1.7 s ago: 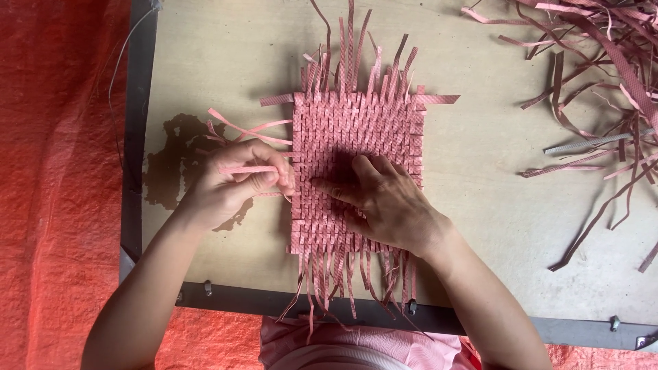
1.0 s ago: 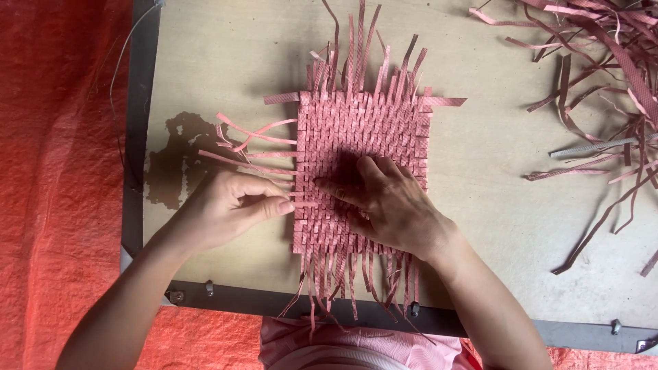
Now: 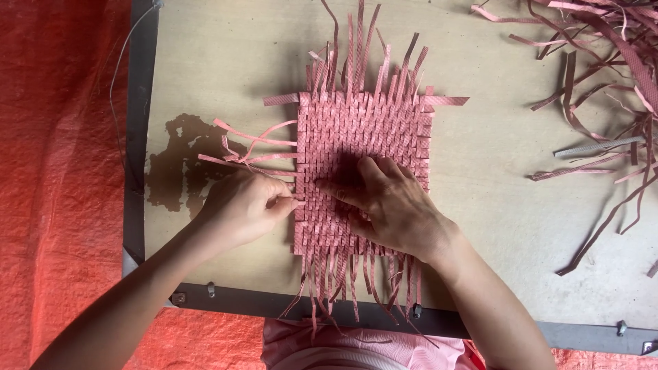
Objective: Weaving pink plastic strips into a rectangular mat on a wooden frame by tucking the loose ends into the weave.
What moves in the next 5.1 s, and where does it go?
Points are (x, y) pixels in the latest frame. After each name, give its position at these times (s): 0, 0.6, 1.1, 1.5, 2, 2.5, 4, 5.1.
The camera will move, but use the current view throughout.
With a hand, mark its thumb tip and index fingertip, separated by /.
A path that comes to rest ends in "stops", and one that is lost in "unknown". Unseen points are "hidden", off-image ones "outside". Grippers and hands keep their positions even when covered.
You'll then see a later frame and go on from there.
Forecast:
left hand: (288, 202)/(285, 210) (296, 203)/(287, 213) (297, 198)/(290, 208) (299, 199)/(291, 208) (301, 201)/(296, 211) (298, 201)/(297, 205) (305, 212)/(295, 216) (299, 204)/(296, 209)

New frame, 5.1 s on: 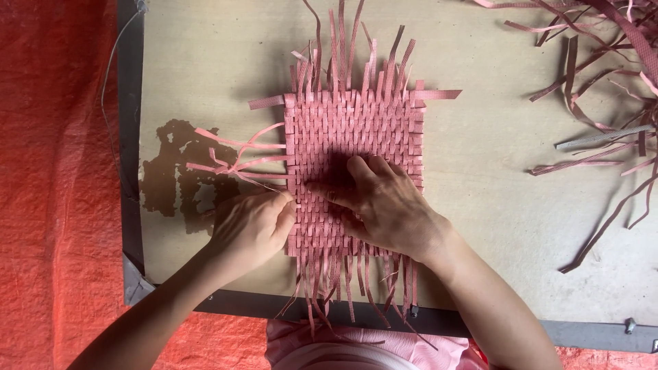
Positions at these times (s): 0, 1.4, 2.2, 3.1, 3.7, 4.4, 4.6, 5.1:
left hand: (289, 206)/(287, 211) (284, 207)/(287, 217) (289, 208)/(288, 218) (284, 214)/(291, 207) (286, 215)/(290, 210) (296, 222)/(293, 201) (283, 176)/(287, 142) (282, 271)/(281, 246)
right hand: (342, 214)/(318, 192) (327, 225)/(307, 197) (328, 226)/(306, 198) (329, 225)/(307, 201) (327, 225)/(307, 188) (327, 230)/(304, 189) (330, 252)/(304, 193) (448, 176)/(351, 154)

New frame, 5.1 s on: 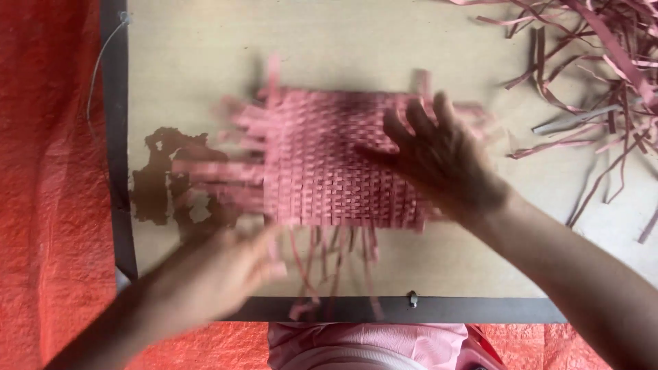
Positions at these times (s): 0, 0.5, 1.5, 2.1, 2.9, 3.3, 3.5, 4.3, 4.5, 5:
pink woven mat: (347, 159) (340, 167) (342, 207) stops
left hand: (281, 266)/(278, 242) (328, 191)/(353, 134) (393, 213)/(386, 180) (395, 209)/(386, 178) (394, 207)/(387, 180) (395, 208)/(390, 183) (394, 208)/(392, 183) (390, 208)/(390, 177) (391, 206)/(389, 179) (393, 199)/(386, 188)
right hand: (435, 163)/(341, 147) (407, 218)/(408, 209) (406, 184)/(414, 188) (400, 183)/(404, 185) (404, 179)/(403, 182) (399, 177)/(408, 182) (400, 177)/(408, 182) (403, 185)/(410, 185) (404, 184)/(413, 185) (399, 180)/(407, 181)

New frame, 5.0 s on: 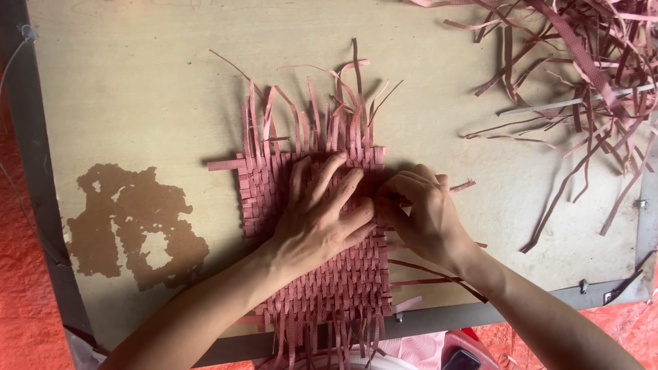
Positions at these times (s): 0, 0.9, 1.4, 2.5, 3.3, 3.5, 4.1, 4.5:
left hand: (369, 222)/(361, 211) (371, 226)/(357, 204) (369, 224)/(354, 205) (370, 221)/(359, 209) (367, 219)/(359, 211) (366, 221)/(360, 209) (349, 234)/(356, 199) (359, 240)/(373, 184)
right hand: (374, 200)/(382, 200) (382, 193)/(383, 198) (386, 189)/(388, 195) (380, 192)/(390, 199) (375, 196)/(390, 204) (372, 197)/(387, 204) (374, 203)/(387, 201) (373, 197)/(382, 197)

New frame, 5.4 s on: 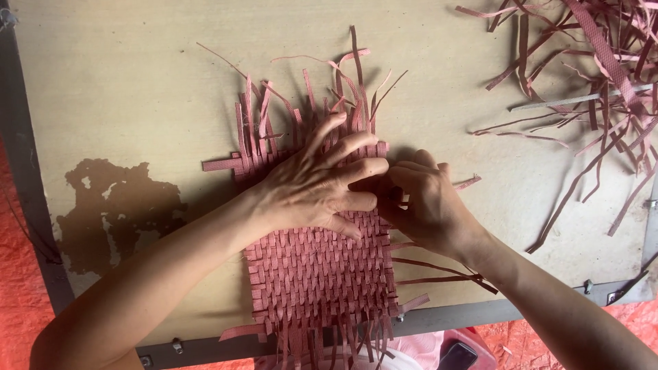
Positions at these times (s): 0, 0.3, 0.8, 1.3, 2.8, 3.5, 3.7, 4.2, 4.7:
left hand: (363, 245)/(386, 162) (360, 244)/(385, 169) (357, 246)/(381, 161) (358, 245)/(385, 156) (360, 243)/(383, 161) (359, 248)/(376, 175) (360, 249)/(362, 190) (351, 213)/(341, 200) (347, 208)/(331, 204)
right hand: (376, 194)/(376, 192) (371, 189)/(378, 194) (371, 193)/(387, 198) (374, 192)/(380, 195) (376, 192)/(383, 197) (376, 206)/(376, 203) (377, 201)/(381, 202) (405, 197)/(401, 194) (380, 207)/(376, 193)

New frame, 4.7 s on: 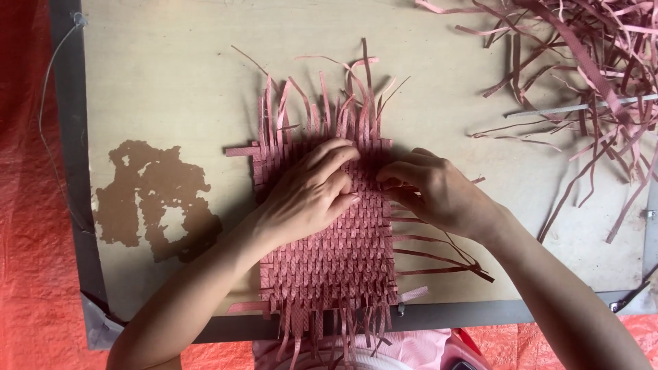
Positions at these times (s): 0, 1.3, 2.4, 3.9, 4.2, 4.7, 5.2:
left hand: (352, 195)/(338, 191) (341, 187)/(327, 192) (337, 211)/(347, 196) (326, 211)/(349, 192) (327, 212)/(351, 192) (333, 205)/(355, 196) (328, 184)/(350, 191)
right hand: (382, 193)/(379, 180) (378, 181)/(385, 188) (413, 191)/(423, 201) (380, 189)/(381, 190) (383, 187)/(383, 187) (377, 185)/(378, 184) (365, 193)/(377, 195)

